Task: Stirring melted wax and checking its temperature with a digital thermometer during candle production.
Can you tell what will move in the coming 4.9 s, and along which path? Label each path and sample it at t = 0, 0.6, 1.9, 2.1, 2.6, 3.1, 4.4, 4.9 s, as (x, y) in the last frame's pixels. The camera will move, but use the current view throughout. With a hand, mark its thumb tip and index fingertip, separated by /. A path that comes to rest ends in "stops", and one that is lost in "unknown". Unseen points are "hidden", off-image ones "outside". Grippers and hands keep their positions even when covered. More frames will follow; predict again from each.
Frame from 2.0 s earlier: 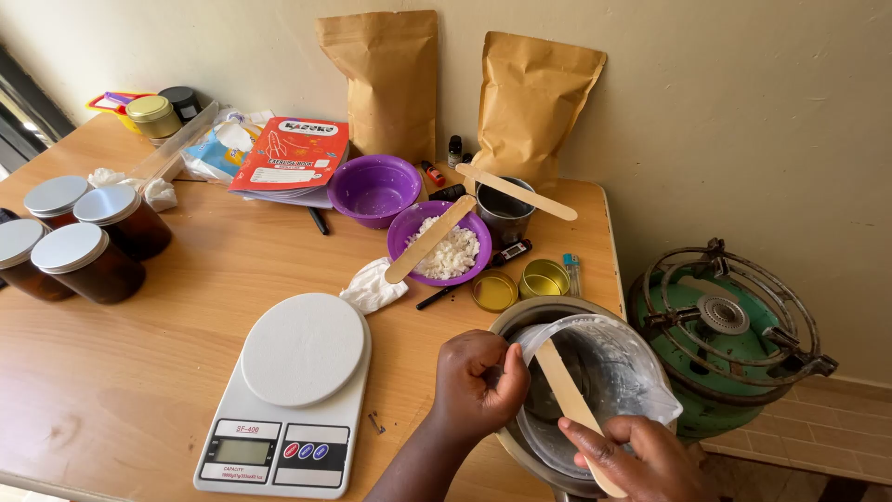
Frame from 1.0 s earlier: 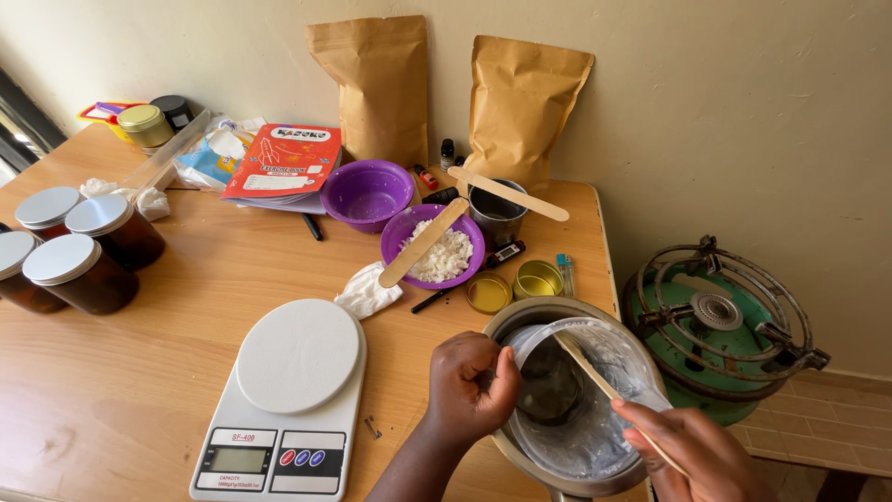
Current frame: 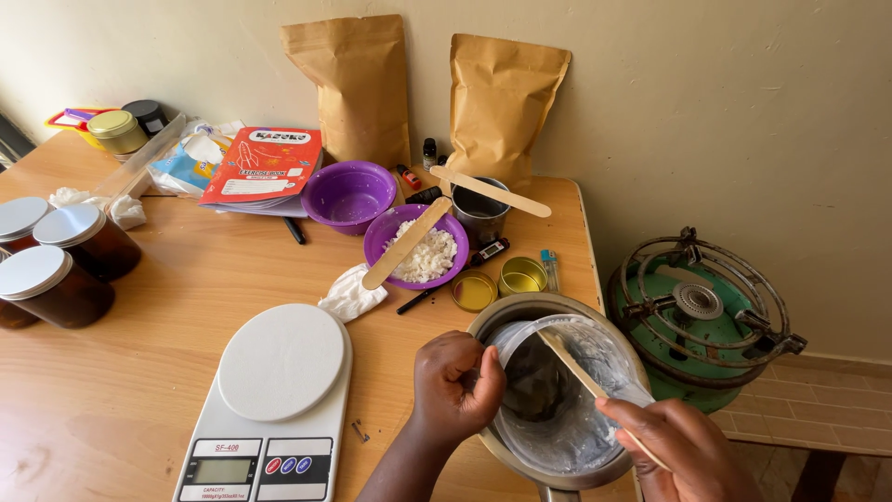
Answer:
wooden stirring stick: (602, 397) (581, 432) (613, 404) (588, 396) (621, 405) (612, 411) (625, 406) (598, 424)
right hand: (633, 442)/(600, 404) (608, 442)/(590, 418) (637, 434)/(622, 400) (609, 439)/(584, 401) (643, 422)/(631, 395) (636, 424)/(625, 401) (643, 419)/(632, 397) (620, 433)/(607, 413)

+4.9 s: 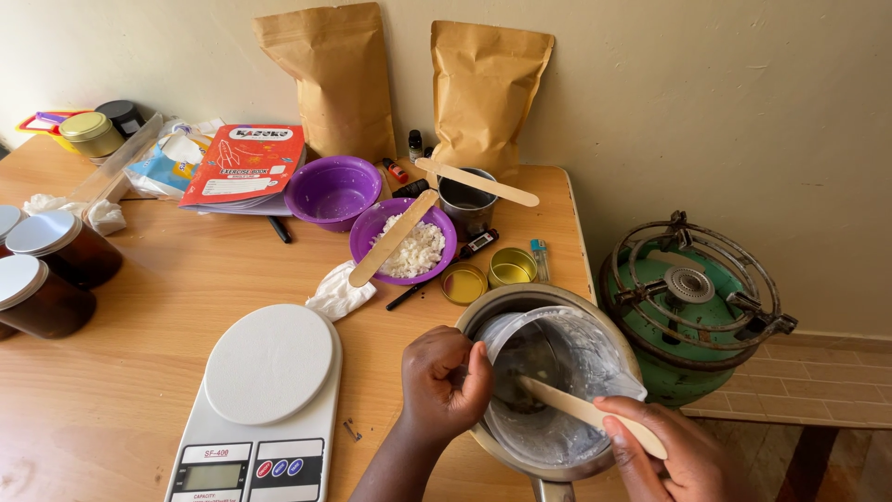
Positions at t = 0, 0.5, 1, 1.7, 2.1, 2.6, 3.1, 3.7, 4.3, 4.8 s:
wooden stirring stick: (591, 414) (546, 414) (604, 389) (596, 402) (570, 390) (587, 381) (596, 386) (594, 392) (590, 397) (573, 418)
right hand: (613, 423)/(600, 403) (559, 461)/(537, 429) (628, 412)/(624, 378) (629, 414)/(613, 394) (602, 410)/(584, 376) (633, 400)/(611, 370) (644, 407)/(616, 379) (640, 408)/(610, 384) (623, 416)/(606, 389) (603, 419)/(582, 408)

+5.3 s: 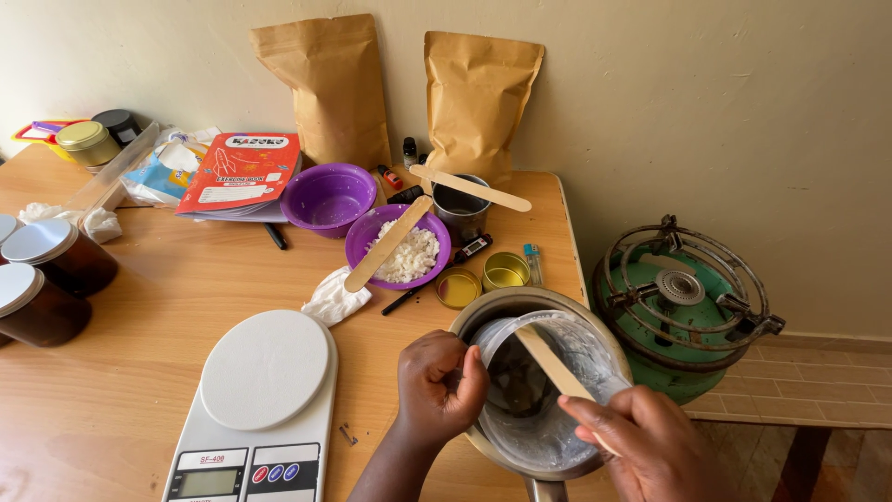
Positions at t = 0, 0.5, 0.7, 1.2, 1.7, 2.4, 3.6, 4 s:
wooden stirring stick: (567, 386) (558, 426) (583, 408) (565, 400) (576, 385) (577, 401) (563, 421) (591, 396)
right hand: (606, 428)/(568, 398) (577, 453)/(554, 428) (604, 437)/(579, 410) (602, 420)/(579, 386) (604, 426)/(577, 392) (601, 428)/(584, 397) (595, 436)/(581, 412) (621, 443)/(601, 390)

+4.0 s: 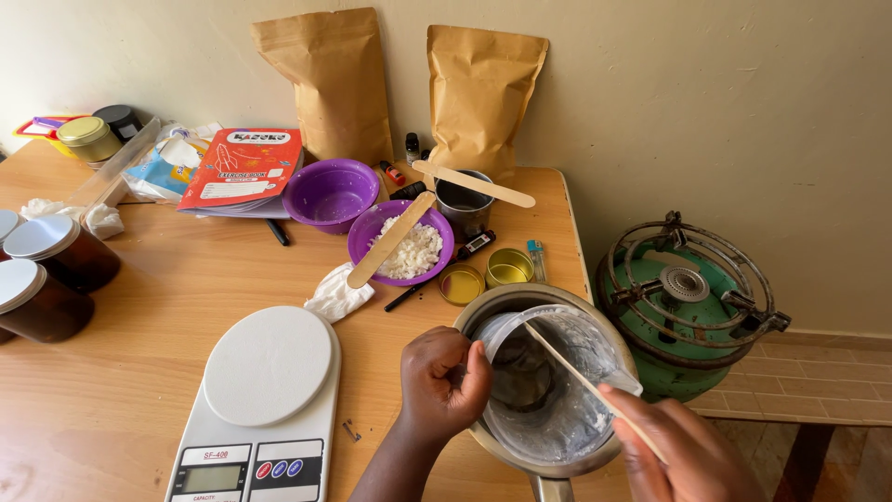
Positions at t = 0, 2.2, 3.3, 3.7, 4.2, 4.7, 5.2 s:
wooden stirring stick: (595, 392) (665, 427) (466, 185) (460, 192) (452, 195) stops
clear plastic measuring jug: (555, 383) (557, 387) (542, 367) (544, 365) (534, 362) (538, 366) (546, 376)
digital probe thermometer: (472, 245) (472, 245) (472, 245) (472, 245) (465, 250) (475, 243) (626, 238)
black probe cover with red clip: (415, 289) (415, 289) (415, 289) (415, 289) (415, 290) (434, 280) (581, 167)
right hand: (626, 439)/(606, 385) (768, 444)/(742, 414) (490, 210)/(507, 195) (490, 208)/(510, 193) (477, 250)/(476, 248) (489, 246)/(484, 243) (618, 257)/(617, 258)

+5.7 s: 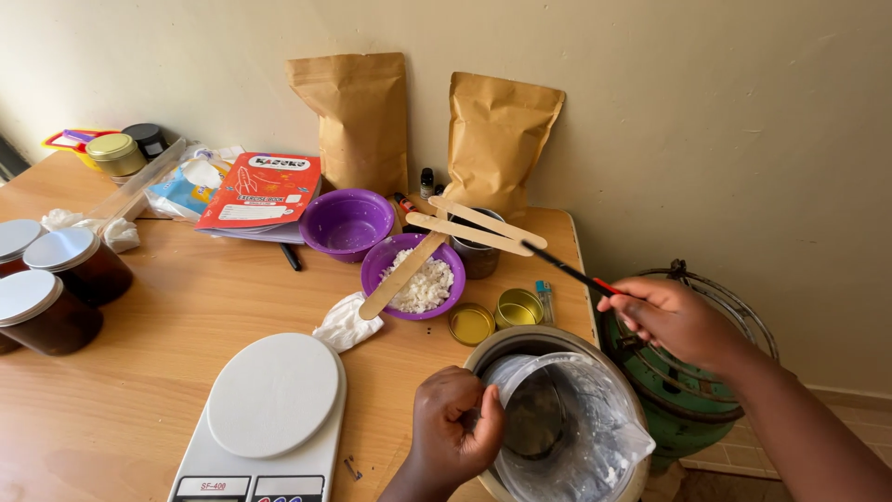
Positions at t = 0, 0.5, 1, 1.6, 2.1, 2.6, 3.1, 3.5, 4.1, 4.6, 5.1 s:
digital probe thermometer: (622, 298) (517, 305) (499, 301) (561, 251) hidden hidden hidden outside (711, 463) (692, 476) (696, 448)
black probe cover with red clip: (567, 269) (474, 310) (439, 322) (420, 346) (399, 367) stops
right hand: (618, 298)/(600, 310) (502, 321)/(544, 309) (500, 307)/(491, 321) (451, 319)/(510, 309) (572, 243)/(546, 244) unknown

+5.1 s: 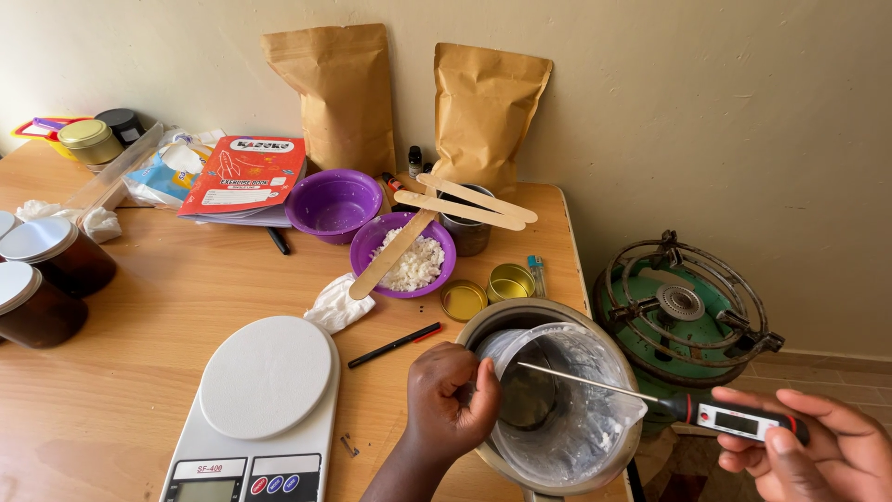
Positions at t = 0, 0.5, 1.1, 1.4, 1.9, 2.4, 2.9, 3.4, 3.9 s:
digital probe thermometer: (690, 410) (636, 406) (618, 400) stops
right hand: (781, 442)/(782, 399) (692, 424)/(704, 388) (668, 399)/(677, 371) stops

